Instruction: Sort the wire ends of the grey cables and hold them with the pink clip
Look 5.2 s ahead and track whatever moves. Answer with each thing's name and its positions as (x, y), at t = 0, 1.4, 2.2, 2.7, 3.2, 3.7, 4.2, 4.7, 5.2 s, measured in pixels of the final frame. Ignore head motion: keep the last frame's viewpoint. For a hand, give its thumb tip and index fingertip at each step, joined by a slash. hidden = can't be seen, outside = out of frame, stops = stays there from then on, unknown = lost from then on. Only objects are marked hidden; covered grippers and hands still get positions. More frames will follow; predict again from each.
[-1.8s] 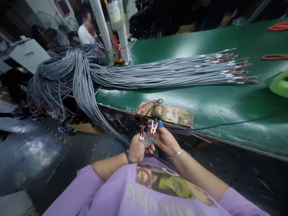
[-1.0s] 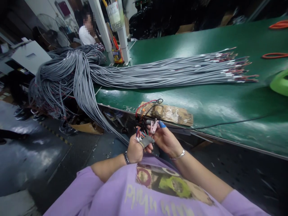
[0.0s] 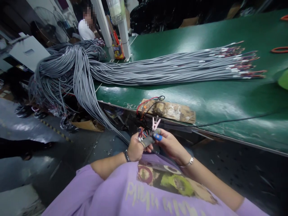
left hand: (155, 137)/(150, 141) (154, 135)/(150, 139) (152, 134)/(150, 142) (154, 135)/(149, 138) (156, 133)/(152, 135) (155, 134)/(151, 138) (157, 138)/(152, 140) (152, 135)/(149, 138) (152, 137)/(148, 137)
right hand: (155, 134)/(154, 138) (155, 133)/(155, 137) (153, 136)/(153, 138) (161, 122)/(154, 129) (157, 119)/(151, 124) (161, 118)/(153, 123) (153, 135)/(153, 137) stops

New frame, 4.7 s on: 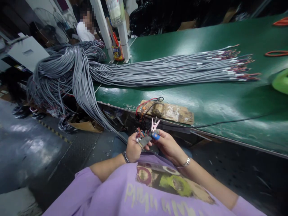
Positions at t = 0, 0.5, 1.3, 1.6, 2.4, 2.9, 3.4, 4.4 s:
bunch of grey cables with coloured wire ends: (144, 141) (142, 142) (143, 141) (145, 140) (143, 140) (147, 146) (146, 146) (144, 142)
left hand: (151, 136)/(148, 139) (151, 138)/(148, 138) (154, 140)/(153, 137) (155, 140)/(154, 137) (152, 139)/(152, 141) (155, 144)/(152, 149) (155, 146)/(150, 151) (155, 142)/(146, 144)
right hand: (152, 134)/(153, 138) (151, 134)/(154, 138) (158, 120)/(150, 126) (157, 119)/(150, 125) (152, 135)/(152, 136) (148, 138)/(150, 139) (148, 143)/(150, 141) (145, 138)/(148, 138)

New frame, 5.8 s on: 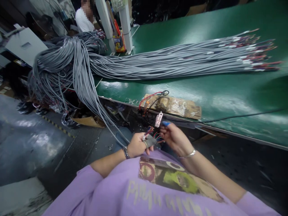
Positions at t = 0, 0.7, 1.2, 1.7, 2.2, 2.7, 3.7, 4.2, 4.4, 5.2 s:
bunch of grey cables with coloured wire ends: (150, 141) (150, 141) (147, 137) (147, 137) (144, 135) (149, 138) (153, 135) (152, 138) (152, 135) (152, 138)
left hand: (160, 139)/(151, 145) (161, 139)/(151, 145) (156, 134)/(148, 140) (158, 135)/(149, 140) (153, 131)/(146, 137) (158, 137)/(152, 140) (161, 134)/(158, 137) (161, 135)/(154, 141) (160, 133)/(155, 137) (162, 135)/(153, 140)

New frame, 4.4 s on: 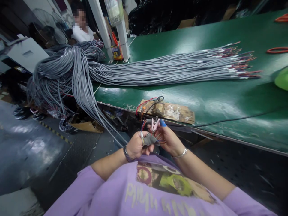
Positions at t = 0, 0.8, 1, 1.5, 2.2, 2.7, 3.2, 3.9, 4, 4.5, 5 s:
left hand: (156, 137)/(152, 141) (158, 140)/(151, 144) (157, 137)/(151, 142) (160, 135)/(153, 139) (157, 137)/(151, 142) (157, 134)/(150, 139) (154, 136)/(149, 141) (154, 135)/(149, 140) (155, 134)/(149, 139) (155, 135)/(148, 139) (151, 136)/(146, 140)

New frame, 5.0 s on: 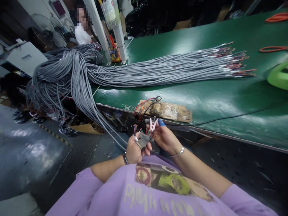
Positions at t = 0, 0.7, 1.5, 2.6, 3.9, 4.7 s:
right hand: (156, 119)/(150, 123) (154, 119)/(148, 122) (155, 121)/(150, 125) (156, 121)/(149, 122) (153, 119)/(151, 122) (155, 134)/(150, 136)

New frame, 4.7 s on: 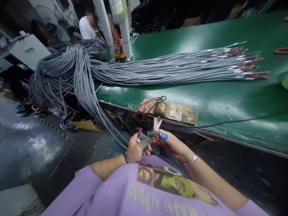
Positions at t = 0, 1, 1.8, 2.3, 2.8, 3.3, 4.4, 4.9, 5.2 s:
left hand: (152, 136)/(146, 140) (154, 136)/(148, 141) (147, 132)/(144, 138) (153, 138)/(148, 143) (149, 134)/(145, 140) (148, 133)/(143, 139) (158, 134)/(152, 138) (156, 135)/(151, 139) (153, 134)/(149, 138)
right hand: (158, 134)/(152, 136) (156, 141)/(154, 139) (152, 132)/(156, 137) (147, 135)/(149, 138) (150, 134)/(150, 135) unknown

